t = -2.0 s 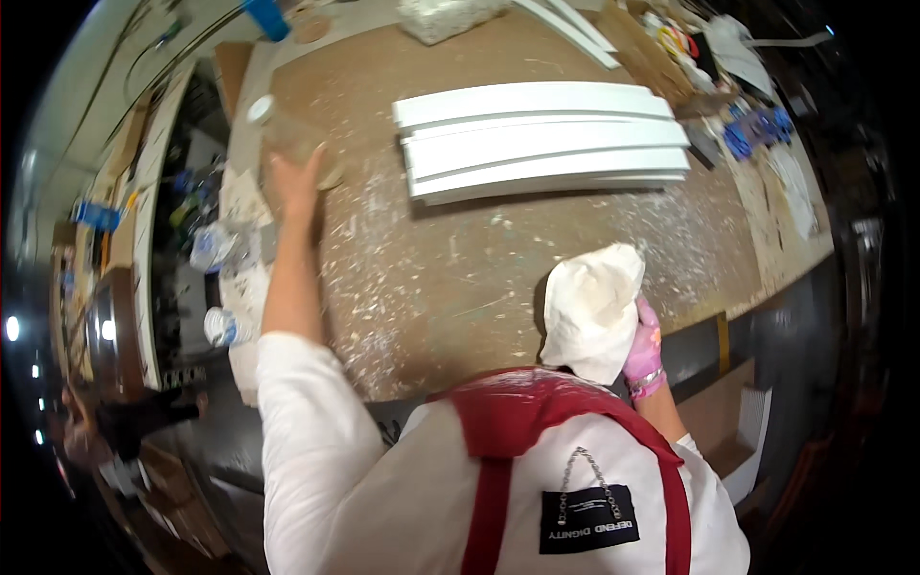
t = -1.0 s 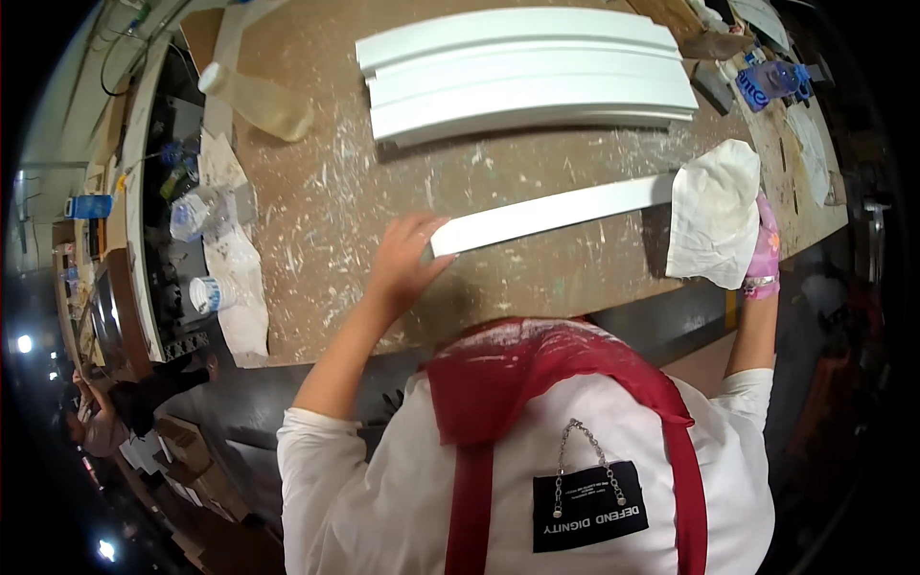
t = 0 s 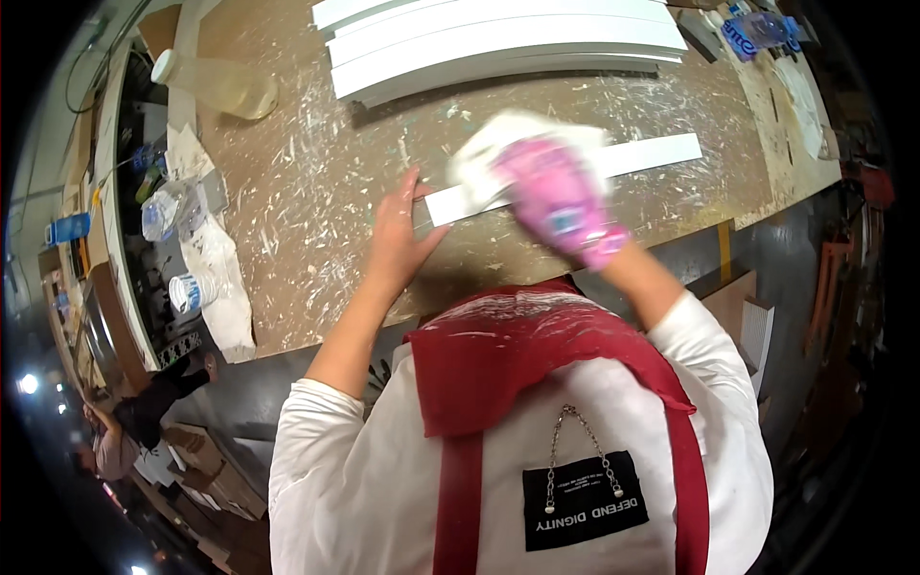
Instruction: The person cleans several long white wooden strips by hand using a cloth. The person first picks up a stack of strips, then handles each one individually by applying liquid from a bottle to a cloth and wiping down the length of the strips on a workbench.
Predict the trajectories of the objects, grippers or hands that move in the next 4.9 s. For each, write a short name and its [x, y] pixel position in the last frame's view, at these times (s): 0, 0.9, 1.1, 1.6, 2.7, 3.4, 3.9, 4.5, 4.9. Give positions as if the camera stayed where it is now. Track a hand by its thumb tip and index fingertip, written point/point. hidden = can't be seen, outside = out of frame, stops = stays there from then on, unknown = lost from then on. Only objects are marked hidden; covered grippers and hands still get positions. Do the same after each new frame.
white wiping cloth: [515, 148] [523, 167] [492, 175] [493, 177] [547, 165] [689, 137] [564, 147] [466, 188] [712, 113]
left hand: [441, 225]/[413, 167] [452, 225]/[422, 165] [451, 221]/[428, 163] [451, 226]/[424, 165] [449, 229]/[423, 167] [444, 236]/[421, 172] [444, 228]/[421, 175] [441, 241]/[439, 203] [434, 226]/[434, 212]
right hand: [519, 186]/[505, 163] [525, 212]/[512, 204] [488, 220]/[470, 214] [488, 216]/[482, 202] [515, 198]/[507, 178] [697, 132]/[695, 119] [541, 173]/[538, 165] [442, 249]/[419, 216] [714, 97]/[716, 90]

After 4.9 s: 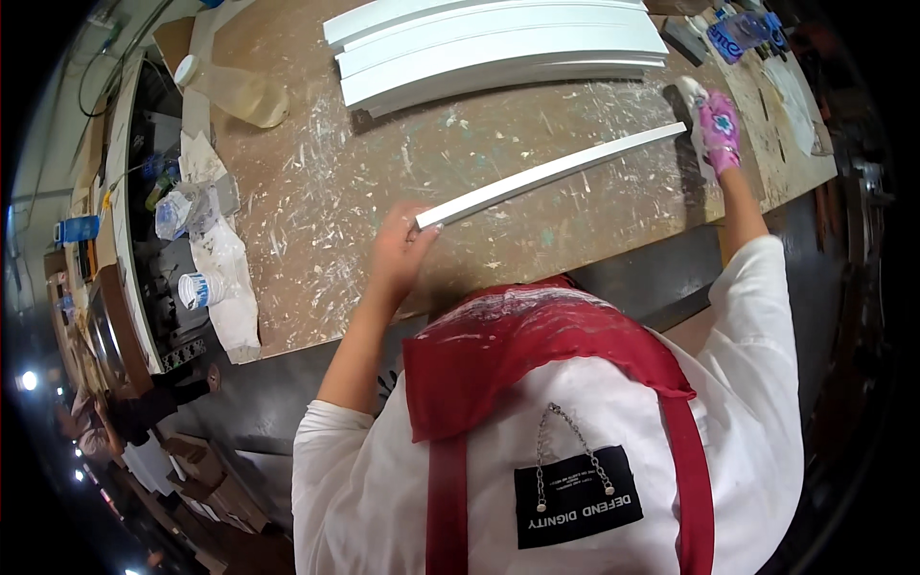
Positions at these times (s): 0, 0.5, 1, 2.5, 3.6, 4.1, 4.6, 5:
white wiping cloth: [696, 115] [578, 128] [644, 122] [710, 182] [662, 135] [418, 218] [456, 208] [536, 189]
small stack of white wooden strips: [553, 170] [538, 175] [539, 174] [565, 188] [540, 203] [530, 208] [552, 200] [546, 204]
left hand: [432, 228]/[432, 216] [427, 242]/[427, 229] [419, 242]/[419, 226] [489, 231]/[498, 196] [524, 256]/[543, 223] [544, 245]/[552, 223] [444, 262]/[430, 233] [442, 266]/[433, 228]
right hand: [697, 99]/[699, 92] [579, 146]/[570, 136] [618, 122]/[616, 121] [725, 172]/[726, 165] [674, 142]/[670, 123] [391, 269]/[375, 263] [474, 237]/[465, 224] [524, 246]/[514, 226]

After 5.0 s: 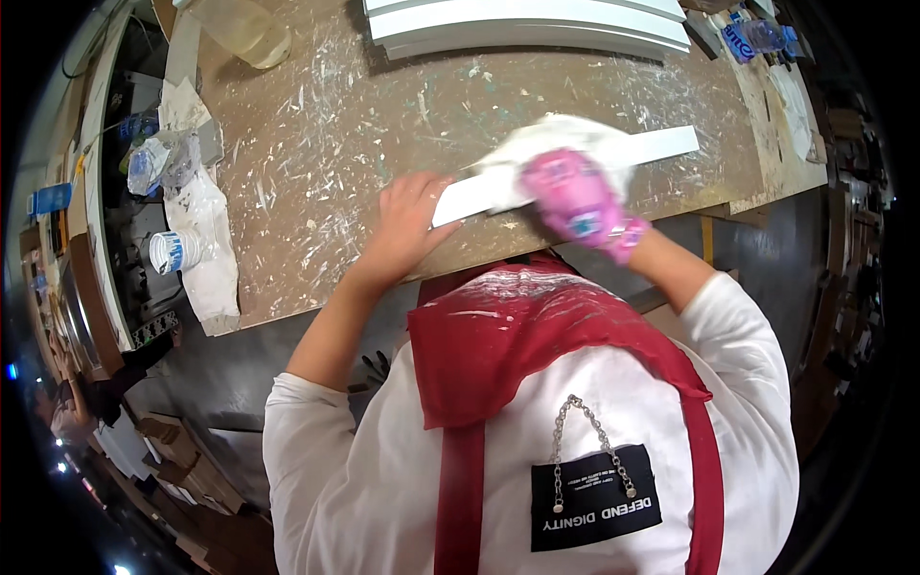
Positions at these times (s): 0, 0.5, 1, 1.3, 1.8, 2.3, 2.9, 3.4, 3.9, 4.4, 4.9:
white wiping cloth: [558, 151] [500, 159] [708, 147] [472, 169] [704, 153] [678, 101] [638, 69] [517, 93] [674, 80] [681, 134] [682, 152]
small stack of white wooden strips: [569, 167] [574, 164] [571, 165] [567, 164] [564, 165] [550, 141] [526, 134] [534, 144] [546, 142] [570, 126] [567, 167]
left hand: [452, 225]/[446, 183] [451, 222]/[446, 182] [452, 230]/[448, 181] [455, 222]/[449, 177] [455, 217]/[449, 175] [427, 179]/[440, 212] [412, 184]/[421, 202] [435, 213]/[436, 197] [420, 182]/[426, 190] [482, 164]/[469, 124] [440, 224]/[432, 182]
right hand: [541, 209]/[533, 187] [470, 224]/[458, 214] [719, 156]/[716, 141] [458, 226]/[452, 217] [720, 146]/[716, 128] [676, 112]/[670, 98] [648, 89]/[645, 86] [538, 131]/[529, 104] [691, 76]/[687, 61] [694, 128]/[695, 114] [694, 140]/[696, 131]

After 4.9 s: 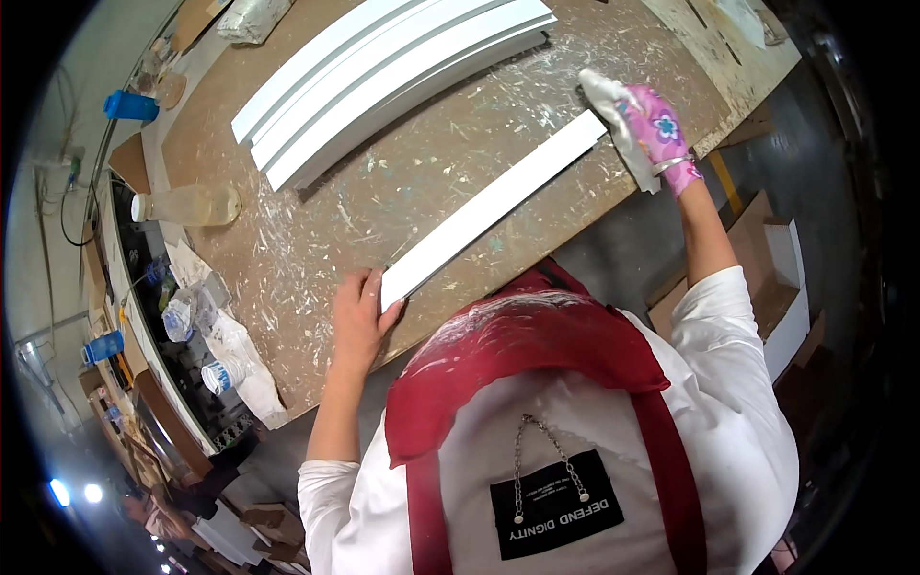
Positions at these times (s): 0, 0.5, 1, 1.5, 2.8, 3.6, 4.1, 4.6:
white wiping cloth: [615, 121] [615, 124] [624, 129] [622, 122] [594, 118] [558, 26] [630, 104] [409, 140]
small stack of white wooden strips: [492, 204] [483, 211] [485, 218] [470, 190] [475, 221] [481, 236] stops
small stack of white wooden strips: [400, 83] [400, 83] [400, 83] [400, 83] [400, 83] [398, 82] [440, 133] [470, 124]
left hand: [399, 301]/[378, 271] [427, 281]/[409, 250] [458, 268]/[435, 225] [423, 237]/[411, 215] [441, 277]/[422, 247] [283, 170]/[260, 157] [335, 230]/[297, 193] [361, 239]/[327, 208]
right hand: [620, 103]/[620, 90] [609, 116]/[608, 106] [615, 112]/[607, 104] [623, 100]/[619, 94] [596, 114]/[582, 97] outside [620, 59]/[612, 49] [391, 194]/[377, 174]

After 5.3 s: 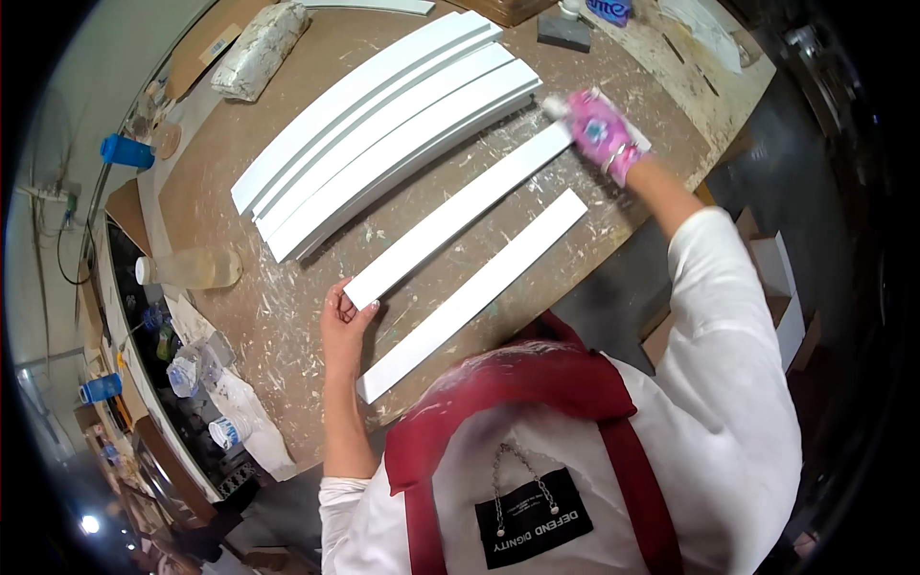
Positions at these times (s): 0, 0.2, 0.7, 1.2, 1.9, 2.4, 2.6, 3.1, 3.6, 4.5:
clear plastic bottle with white cap: [191, 269] [191, 269] [191, 269] [191, 269] [191, 269] [191, 269] [191, 269] [191, 269] [208, 271] [286, 335]
white wiping cloth: [586, 115] [567, 122] [551, 144] [565, 124] [405, 237] [436, 210] [559, 134] [496, 179] [412, 308] [404, 296]
left hand: [373, 305]/[353, 278] [375, 306]/[359, 280] [375, 303]/[359, 279] [381, 295]/[364, 272] [386, 294]/[368, 264] [388, 294]/[374, 265] [384, 291]/[367, 264] [190, 319]/[181, 317] [227, 275]/[193, 269] [284, 339]/[301, 304]
right hand: [567, 112]/[560, 116] [539, 132]/[536, 133] [532, 148]/[521, 139] [560, 139]/[546, 135] [396, 278]/[380, 274] [427, 255]/[409, 250] [564, 126]/[557, 121] [519, 141]/[508, 121] [429, 271]/[410, 271] [415, 259]/[387, 273]

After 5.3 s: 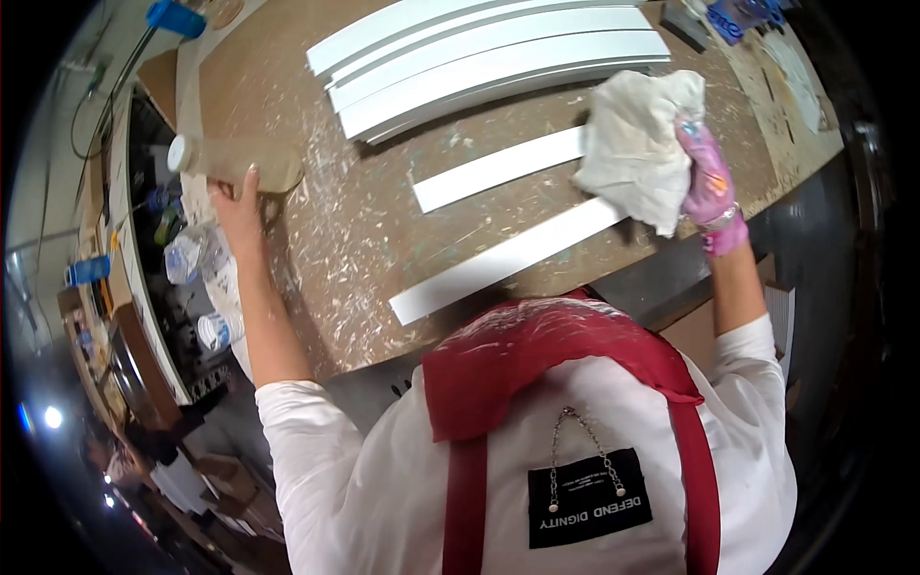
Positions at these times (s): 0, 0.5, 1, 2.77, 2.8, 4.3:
white wiping cloth: [640, 147] [530, 139] [468, 161] [488, 147] [509, 133] [545, 147]
small stack of white wooden strips: [543, 152] [552, 150] [556, 148] [551, 147] [551, 147] [564, 149]
left hand: [252, 169]/[221, 162] [440, 217]/[412, 167] [440, 209]/[411, 158] [441, 214]/[414, 161] [442, 216]/[414, 162] [457, 177]/[439, 169]
right hand: [679, 132]/[662, 110] [532, 171]/[514, 162] [486, 122]/[457, 153] [514, 173]/[487, 153] [536, 157]/[510, 136] [533, 201]/[514, 183]

